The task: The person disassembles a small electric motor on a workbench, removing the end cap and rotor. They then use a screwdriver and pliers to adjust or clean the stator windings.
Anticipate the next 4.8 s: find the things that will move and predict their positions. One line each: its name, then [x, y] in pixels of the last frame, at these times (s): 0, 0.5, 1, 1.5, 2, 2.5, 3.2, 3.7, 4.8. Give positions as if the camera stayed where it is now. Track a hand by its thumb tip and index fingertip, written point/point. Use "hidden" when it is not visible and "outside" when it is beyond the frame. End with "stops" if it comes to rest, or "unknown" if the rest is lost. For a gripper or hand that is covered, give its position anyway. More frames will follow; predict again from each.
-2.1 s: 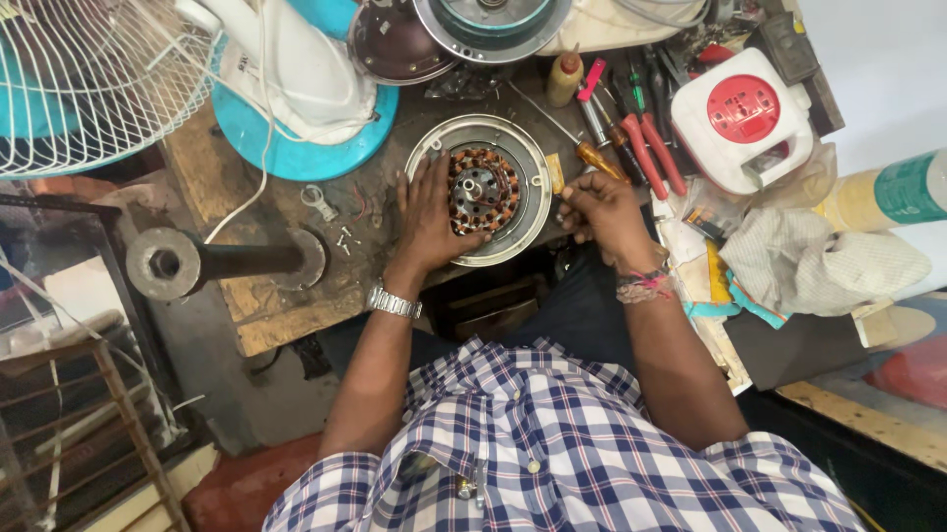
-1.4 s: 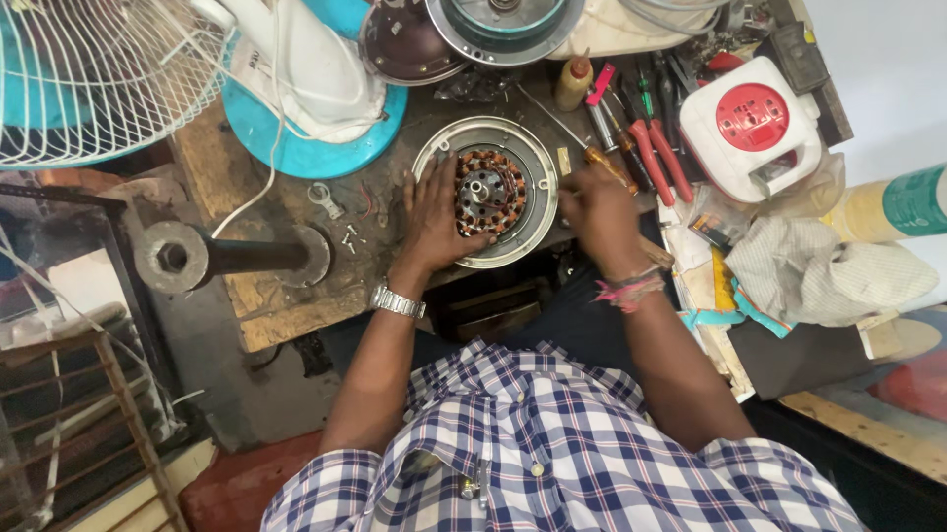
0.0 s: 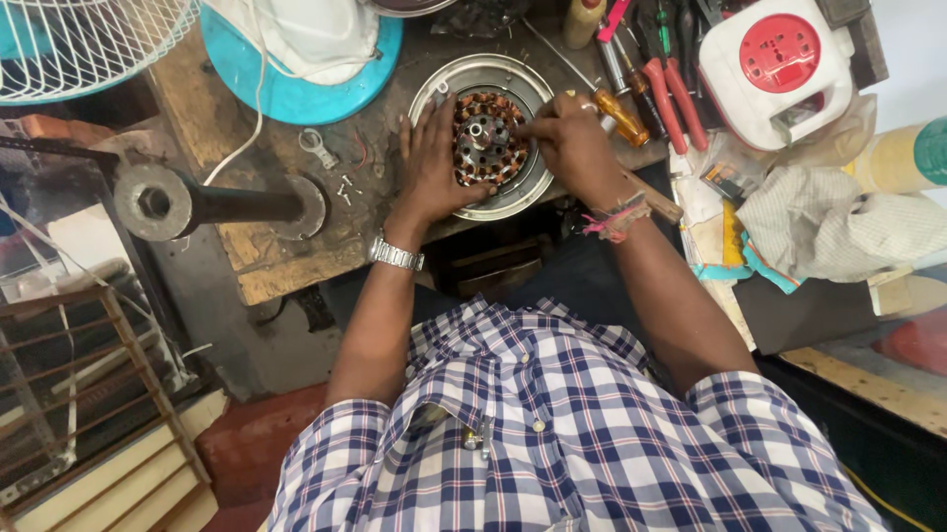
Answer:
left hand: [490, 194]/[449, 95] [494, 198]/[448, 94] [492, 196]/[449, 94] [491, 194]/[449, 95] [488, 195]/[445, 96] [470, 190]/[448, 93] [479, 166]/[471, 163] [472, 172]/[469, 164] [472, 171]/[469, 166]
right hand: [546, 136]/[517, 128] [527, 121]/[502, 106] [513, 130]/[512, 117] [511, 136]/[511, 122] [541, 142]/[539, 129] [594, 99]/[604, 81] [501, 162]/[494, 148] [536, 133]/[541, 123] [476, 166]/[476, 156]

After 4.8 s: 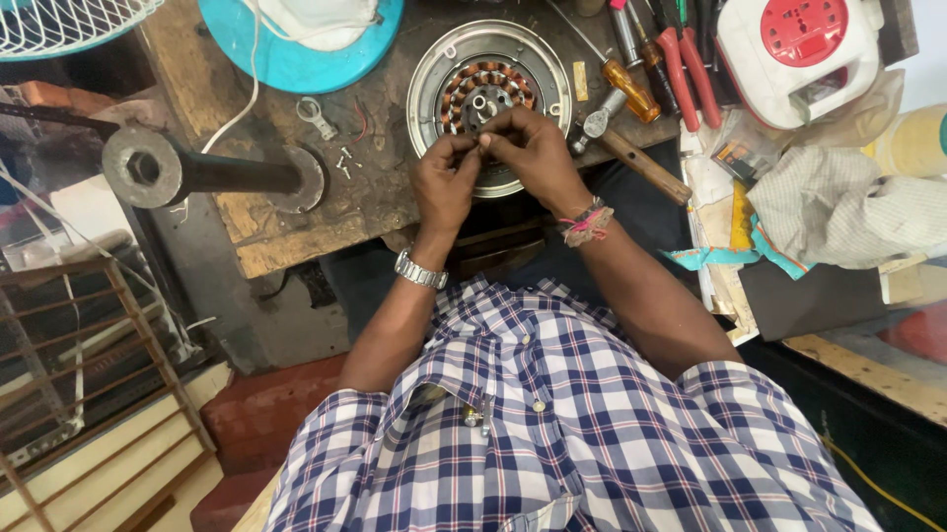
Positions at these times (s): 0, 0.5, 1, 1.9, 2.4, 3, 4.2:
left hand: [480, 144]/[477, 139] [490, 150]/[485, 146] [485, 166]/[479, 160] [512, 208]/[512, 193] [496, 162]/[493, 155] [460, 164]/[458, 159] [496, 188]/[443, 130]
right hand: [484, 140]/[484, 129] [499, 125]/[499, 122] [539, 92]/[538, 90] [552, 211]/[546, 201] [561, 225]/[555, 217] [554, 224]/[552, 219] [544, 222]/[551, 222]

